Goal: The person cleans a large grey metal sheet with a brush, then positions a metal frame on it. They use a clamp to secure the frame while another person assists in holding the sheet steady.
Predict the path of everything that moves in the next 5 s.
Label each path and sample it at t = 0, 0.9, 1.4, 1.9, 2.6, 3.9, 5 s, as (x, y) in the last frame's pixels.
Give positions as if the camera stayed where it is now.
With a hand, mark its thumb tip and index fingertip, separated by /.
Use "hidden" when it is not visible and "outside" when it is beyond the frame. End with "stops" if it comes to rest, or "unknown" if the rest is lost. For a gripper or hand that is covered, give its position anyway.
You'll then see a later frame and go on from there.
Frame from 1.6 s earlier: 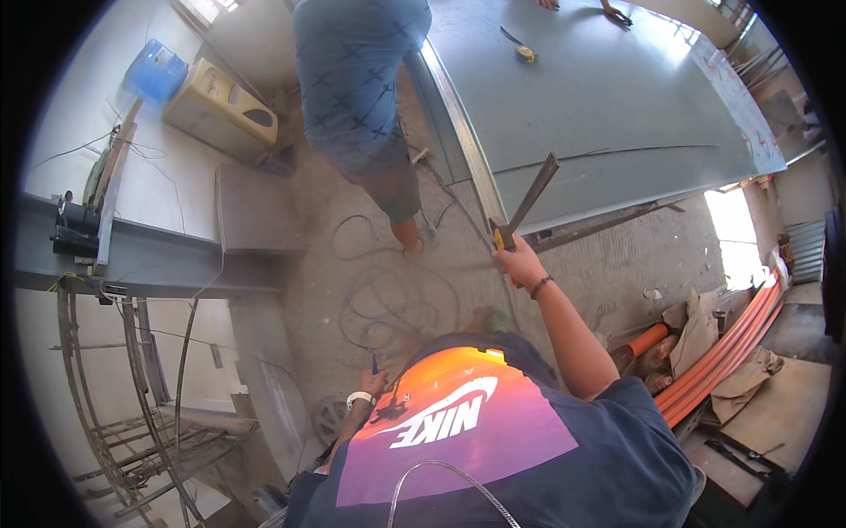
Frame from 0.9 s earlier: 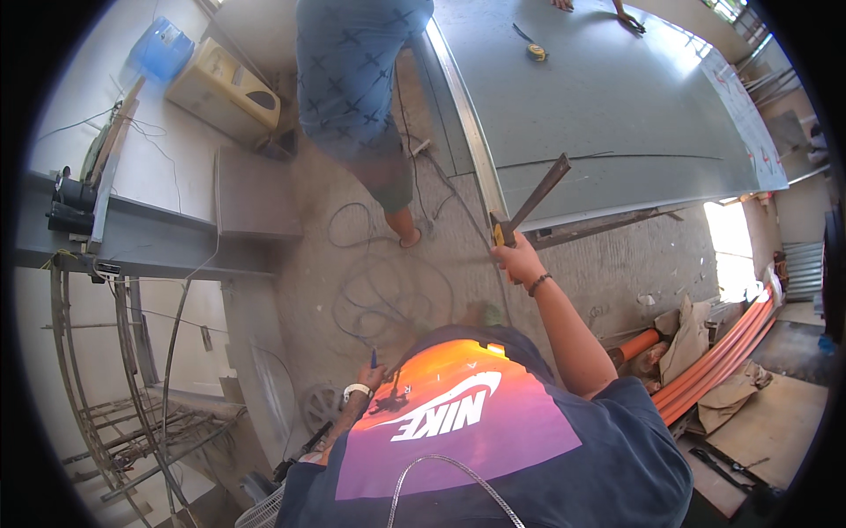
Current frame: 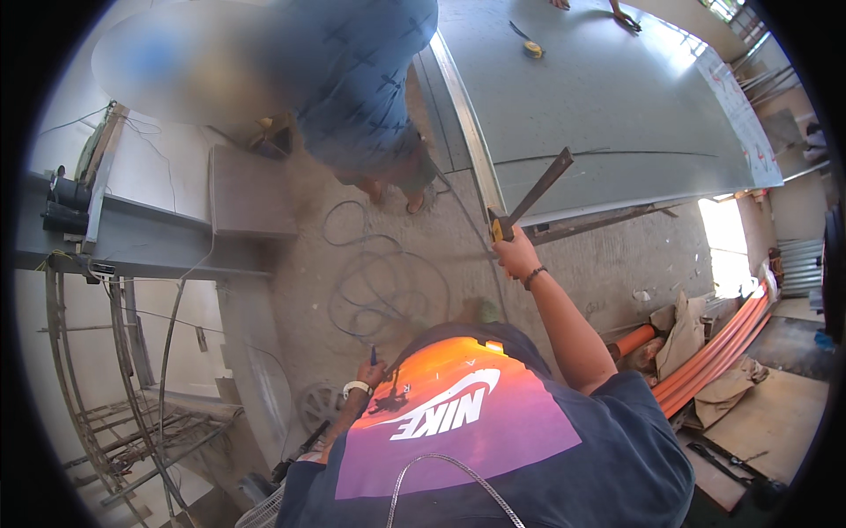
orange and black bar clamp: (506, 226) (518, 259) (570, 329) (629, 335) (684, 322) (727, 164) (735, 157)
blue-handled paintbrush: (373, 356) (375, 354) (386, 349) (421, 356) (540, 281) (676, 151) (709, 154)
left hand: (385, 363)/(384, 364) (386, 363)/(385, 362) (395, 359)/(393, 360) (432, 364)/(430, 367) (542, 291)/(536, 291) (675, 151)/(672, 150) (711, 149)/(708, 134)
right hand: (496, 243)/(502, 229) (513, 276)/(517, 270) (559, 349)/(567, 333) (617, 357)/(634, 330) (669, 330)/(690, 321) (732, 178)/(729, 159) (699, 159)/(695, 144)

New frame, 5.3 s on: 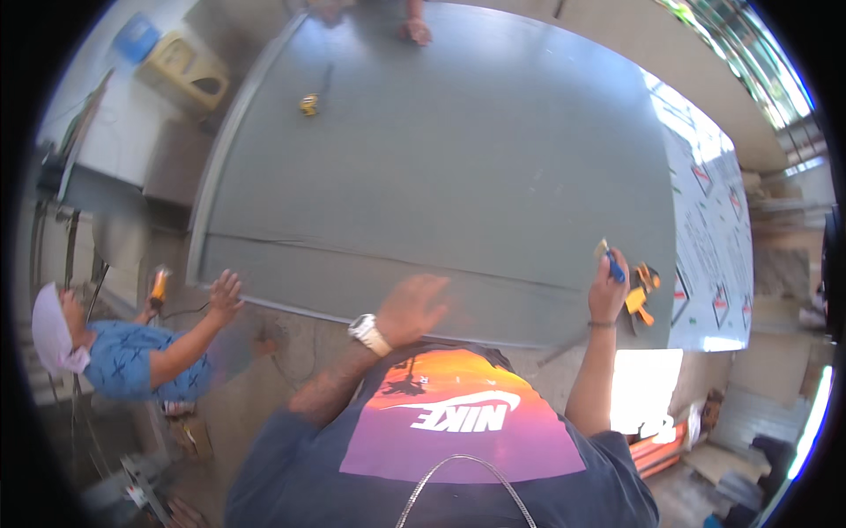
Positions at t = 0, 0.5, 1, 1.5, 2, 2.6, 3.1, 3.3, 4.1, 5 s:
blue-handled paintbrush: (611, 260) (424, 269) (392, 291) (493, 243) (624, 227) (504, 215) (616, 233) (511, 217) (343, 276) (334, 233)
left hand: (444, 311)/(445, 281) (385, 339)/(382, 327) (352, 385)/(351, 382) (346, 386)/(345, 386) (369, 360)/(368, 360) (361, 350)/(361, 350) (361, 382)/(360, 383) (352, 364)/(354, 369) (362, 394)/(365, 396) (353, 371)/(356, 371)
right hand: (605, 257)/(610, 250) (426, 281)/(422, 265) (410, 296)/(403, 284) (487, 248)/(487, 237) (617, 223)/(620, 220) (505, 220)/(504, 212) (617, 226)/(618, 225) (504, 219)/(504, 212) (347, 288)/(336, 276) (342, 240)/(337, 230)

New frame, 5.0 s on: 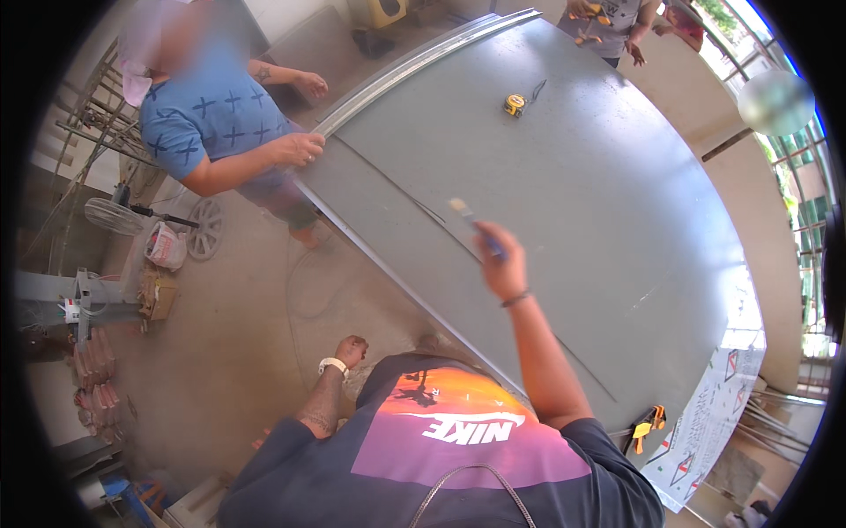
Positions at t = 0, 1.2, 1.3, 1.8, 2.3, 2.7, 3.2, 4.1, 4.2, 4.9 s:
blue-handled paintbrush: (477, 227) (575, 227) (468, 217) (617, 230) (639, 224) (339, 241) (584, 189) (403, 153) (602, 149) (584, 131)
left hand: (367, 345)/(368, 345) (346, 372)/(347, 375) (347, 369)/(348, 373) (345, 349)/(346, 349) (321, 385)/(323, 386) (351, 356)/(352, 355) (335, 360)/(338, 369) (311, 298)/(314, 303) (303, 294)/(305, 298) (289, 330)/(289, 327)
right hand: (481, 238)/(481, 226) (567, 226)/(571, 221) (469, 230)/(465, 218) (612, 226)/(616, 222) (631, 223)/(631, 222) (359, 249)/(344, 241) (577, 198)/(579, 193) (495, 155)/(494, 151) (597, 153)/(598, 150) (574, 137)/(577, 134)

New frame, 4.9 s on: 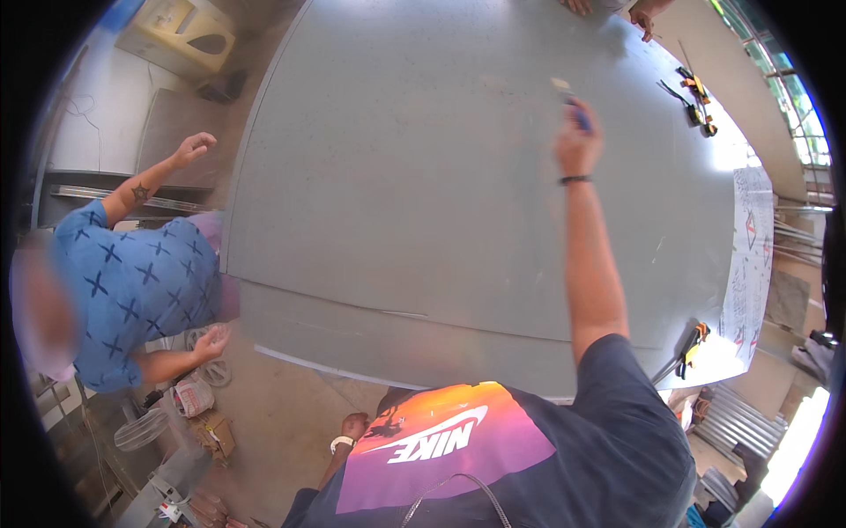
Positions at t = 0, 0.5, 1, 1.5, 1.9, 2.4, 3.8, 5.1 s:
blue-handled paintbrush: (572, 104) (271, 381) (551, 106) (549, 106) (327, 155) (635, 93) (268, 164) (615, 52)
left hand: (369, 418)/(366, 414) (350, 393)/(353, 391) (365, 422)/(363, 417) (359, 412)/(362, 408) (356, 401)/(357, 398) (359, 395)/(362, 394) (386, 361)/(379, 350) (388, 359)/(390, 362)
right hand: (564, 116)/(564, 109) (286, 386)/(269, 384) (559, 105)/(562, 98) (525, 111)/(525, 104) (322, 177)/(313, 167) (625, 85)/(628, 89) (274, 164)/(262, 161) (597, 43)/(593, 44)

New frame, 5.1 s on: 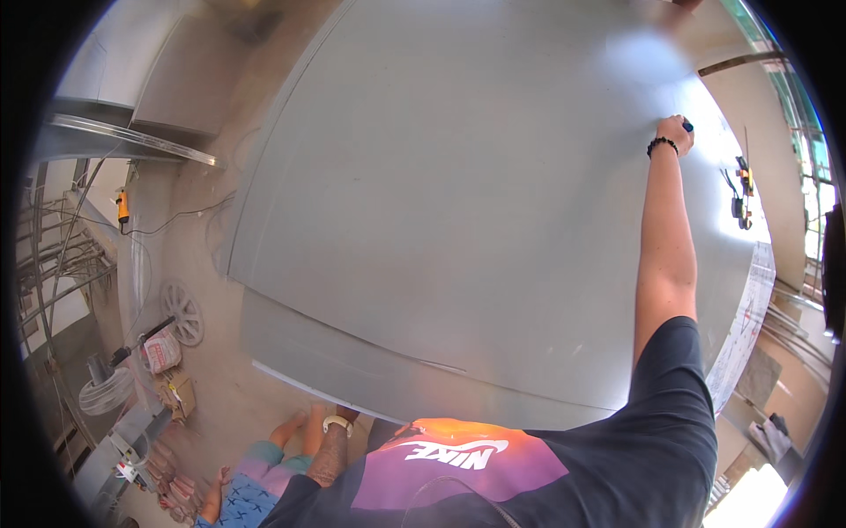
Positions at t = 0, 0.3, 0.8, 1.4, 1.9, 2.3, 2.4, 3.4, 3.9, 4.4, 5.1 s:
blue-handled paintbrush: (686, 125) (272, 135) (565, 65) (374, 108) (623, 175) (230, 365) (246, 341) (269, 385) (392, 377) (401, 355) (624, 452)
left hand: (356, 386)/(358, 386) (342, 385)/(342, 384) (351, 403)/(352, 403) (365, 401)/(368, 403) (377, 391)/(378, 390) (349, 381)/(349, 378) (344, 382)/(345, 378) (341, 402)/(344, 400) (356, 406)/(359, 403) (352, 412)/(356, 410) (309, 392)/(307, 386)
right hand: (670, 108)/(664, 105) (312, 119)/(294, 107) (552, 72)/(551, 66) (360, 135)/(353, 123) (602, 160)/(603, 151) (244, 359)/(230, 350) (260, 343)/(247, 333) (285, 390)/(274, 379) (392, 379)/(384, 373) (411, 367)/(404, 355) (621, 452)/(627, 448)

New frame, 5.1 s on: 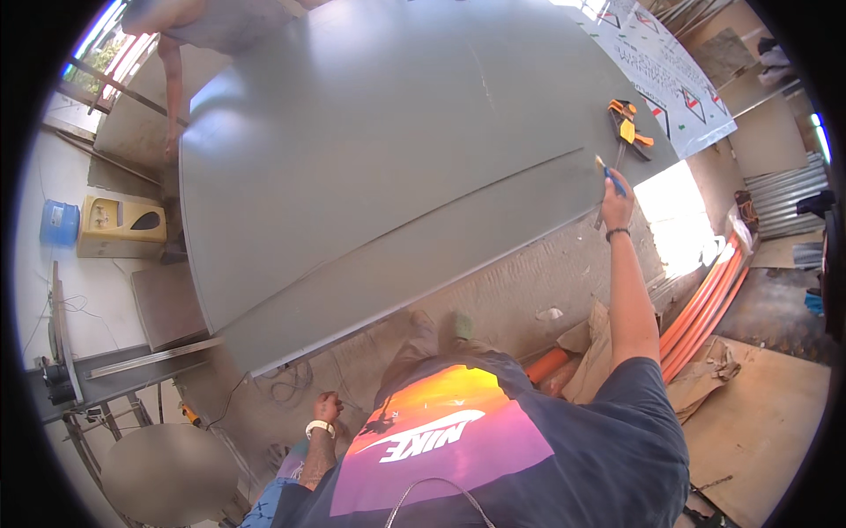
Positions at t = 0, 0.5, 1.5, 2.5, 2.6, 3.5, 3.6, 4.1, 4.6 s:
blue-handled paintbrush: (611, 176) (495, 206) (267, 395) (389, 283) (529, 238) (426, 243) (494, 188) (503, 116) (244, 297)
left hand: (336, 394)/(338, 394) (366, 421)/(351, 414) (349, 405)/(351, 403) (352, 406)/(358, 399) (339, 405)/(345, 400) (295, 267)/(295, 257) (296, 267)/(293, 254) (182, 396)/(169, 390) (268, 380)/(257, 373)
right hand: (606, 178)/(608, 170) (489, 212)/(489, 202) (278, 394)/(268, 387) (395, 286)/(396, 288) (531, 244)/(532, 244) (479, 214)/(478, 206) (496, 199)/(494, 193) (439, 145)/(440, 140) (255, 244)/(263, 248)

